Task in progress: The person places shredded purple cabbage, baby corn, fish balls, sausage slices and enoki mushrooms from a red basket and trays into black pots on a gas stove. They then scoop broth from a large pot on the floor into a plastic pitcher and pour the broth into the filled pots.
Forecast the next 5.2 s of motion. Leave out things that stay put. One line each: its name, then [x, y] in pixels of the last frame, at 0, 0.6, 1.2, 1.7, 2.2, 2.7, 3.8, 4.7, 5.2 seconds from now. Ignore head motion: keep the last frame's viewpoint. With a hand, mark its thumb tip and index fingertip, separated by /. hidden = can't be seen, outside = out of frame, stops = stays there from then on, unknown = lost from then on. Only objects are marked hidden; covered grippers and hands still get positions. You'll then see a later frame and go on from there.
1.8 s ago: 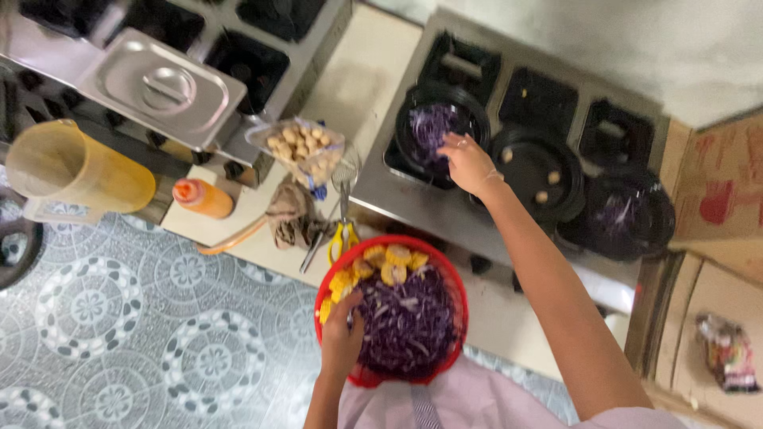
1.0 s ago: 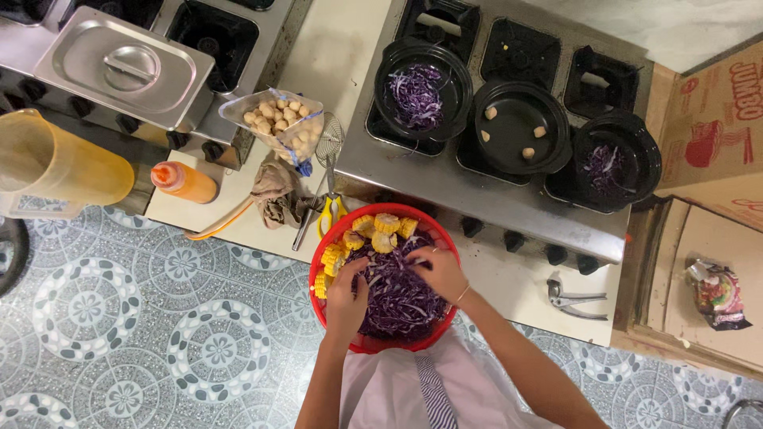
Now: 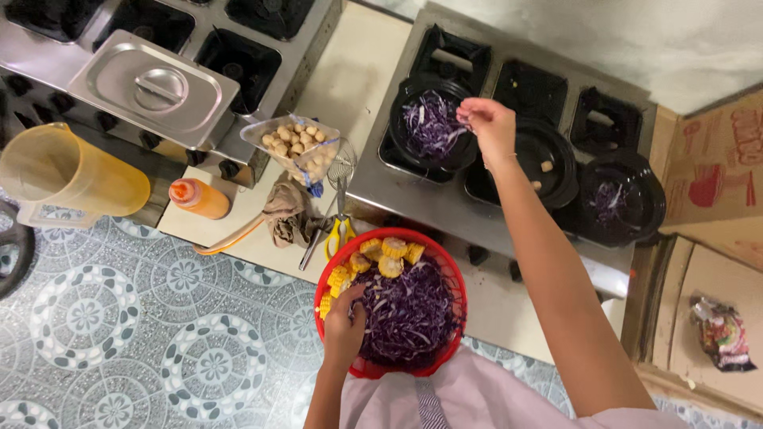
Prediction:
handful of shredded purple cabbage: hidden hidden [418, 302] [433, 299] [455, 289] [661, 194] [610, 196] stops
yellow corn cob slice: [340, 278] [340, 278] [340, 278] [340, 278] [340, 278] [340, 278] [340, 278] [310, 292] [311, 283]
left hand: [358, 305]/[360, 289] [366, 304]/[370, 289] [379, 312]/[384, 297] [384, 308]/[388, 291] [393, 297]/[399, 284] [446, 306]/[453, 295] [331, 310]/[329, 294] [304, 294]/[299, 290] [307, 283]/[301, 279]
right hand: [466, 111]/[460, 98] [425, 300]/[423, 276] [415, 315]/[415, 296] [422, 302]/[421, 287] [444, 284]/[444, 270] [657, 182]/[659, 175] [589, 205]/[610, 175] [382, 311]/[370, 302] [340, 317]/[334, 304]

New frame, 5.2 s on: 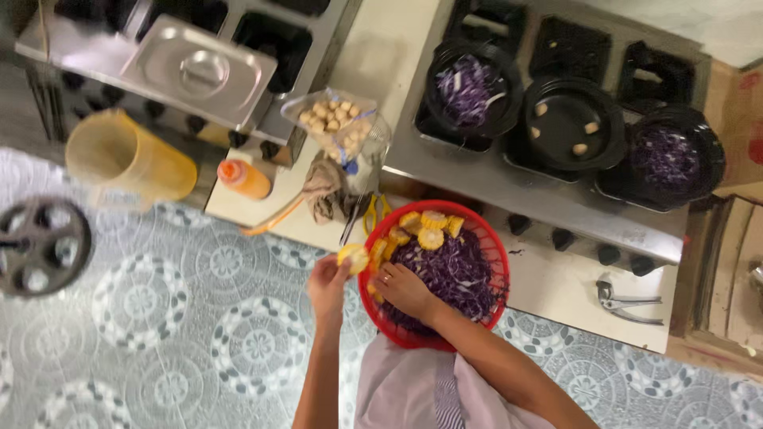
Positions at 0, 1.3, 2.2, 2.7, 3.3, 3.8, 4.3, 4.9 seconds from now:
red plastic basket: [433, 274] [406, 277] [664, 351] outside outside outside hidden hidden
yellow corn cob slice: [353, 257] [447, 106] stops
yellow corn cob slice: [376, 286] [652, 162] stops
left hand: [347, 259]/[341, 255] [345, 263]/[336, 254] [600, 294]/[594, 282] outside outside [691, 280]/[685, 265] [390, 258]/[386, 249] [352, 237]/[347, 197]
right hand: [381, 291]/[374, 278] [511, 254]/[511, 248] outside/[757, 378] outside outside [687, 275]/[677, 256] [485, 229]/[441, 217] [385, 177]/[365, 169]

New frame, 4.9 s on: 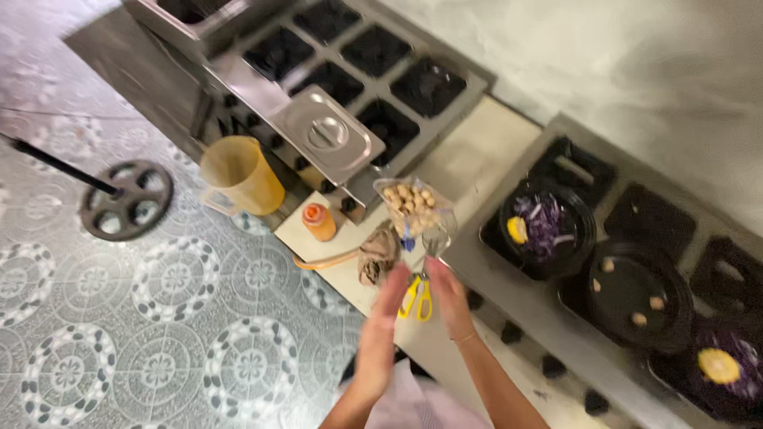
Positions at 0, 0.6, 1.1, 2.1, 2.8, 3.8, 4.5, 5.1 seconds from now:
handful of fish balls: hidden hidden [405, 222] [398, 219] [559, 239] stops
left hand: [394, 321]/[402, 280] [374, 265]/[379, 244] [355, 253]/[362, 237] [352, 253]/[360, 237] [385, 263]/[393, 249] [380, 259]/[384, 251] [374, 261]/[378, 252] [375, 265]/[383, 254]
right hand: [439, 271]/[423, 256] [407, 218]/[408, 206] [404, 233]/[409, 219] [397, 228]/[392, 218] [584, 237]/[577, 240] [410, 232]/[410, 212] [421, 236]/[418, 227] [418, 244]/[415, 235]

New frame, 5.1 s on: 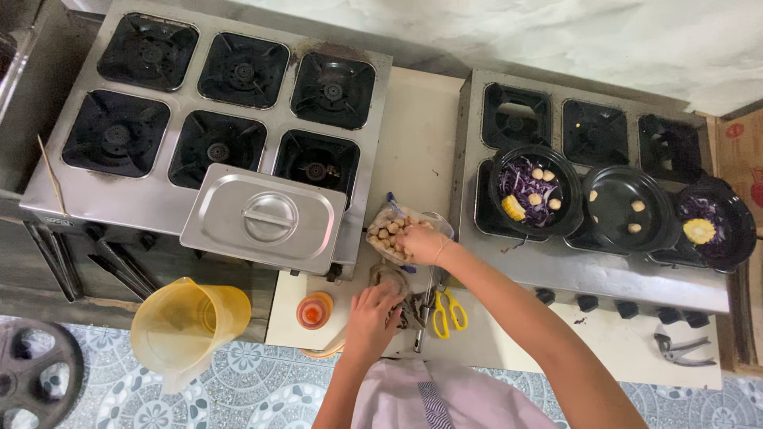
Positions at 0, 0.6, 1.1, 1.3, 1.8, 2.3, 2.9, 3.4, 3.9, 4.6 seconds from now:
handful of fish balls: [399, 243] [404, 246] [400, 246] [397, 245] [531, 247] [720, 238] [710, 214] stops
left hand: [397, 312]/[399, 297] [398, 316]/[400, 302] [397, 320]/[400, 305] [401, 322]/[404, 307] [439, 323]/[444, 310] [534, 335]/[541, 325] [560, 349]/[562, 341] [662, 372]/[671, 357] outside outside
right hand: [408, 253]/[400, 246] [404, 255]/[402, 255] [402, 253]/[395, 253] [399, 255]/[395, 254] [521, 253]/[516, 238] [714, 231]/[711, 229] [741, 246]/[711, 240] outside outside outside

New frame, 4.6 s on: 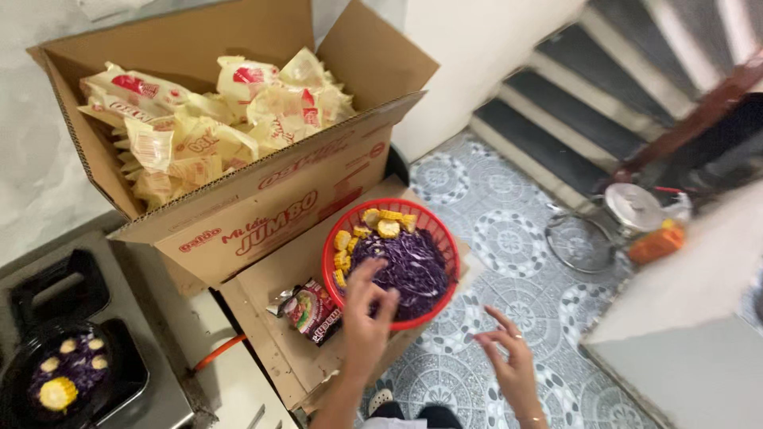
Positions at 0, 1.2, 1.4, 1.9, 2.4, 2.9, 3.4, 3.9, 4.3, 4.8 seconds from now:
left hand: [395, 296]/[387, 308] [596, 329]/[618, 313] [701, 383]/[722, 371] outside outside outside outside outside outside outside
right hand: [482, 347]/[477, 341] [661, 377]/[656, 366] outside/[714, 422] outside outside outside outside outside outside/[661, 428] outside

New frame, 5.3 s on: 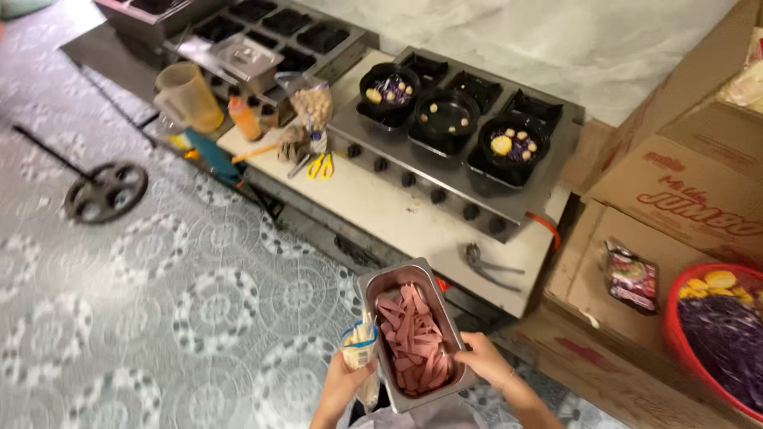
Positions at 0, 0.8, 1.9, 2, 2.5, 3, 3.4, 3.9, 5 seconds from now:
open packet of enoki mushrooms: [359, 346] [354, 234] [341, 158] [341, 157] [345, 157] [346, 158] [361, 162] [341, 157] [361, 162]
steel tray of sausage slices: [414, 334] [383, 211] stops
handful of pink sausage slices: hidden hidden [368, 219] [367, 219] [361, 219] [377, 216] [396, 208] [411, 105] [450, 112]
left hand: [371, 361]/[366, 348] [360, 253]/[363, 247] [343, 185]/[347, 176] [344, 184]/[347, 174] [348, 183]/[351, 174] [350, 185]/[353, 175] [362, 189]/[366, 177] [348, 182]/[351, 171] [365, 186]/[368, 178]
right hand: [454, 356]/[445, 348] [418, 216]/[412, 211] [356, 227]/[369, 211] [359, 224]/[368, 211] [350, 222]/[359, 213] [372, 213]/[376, 213] [402, 199]/[401, 201] [415, 91]/[413, 98] [455, 99]/[452, 103]

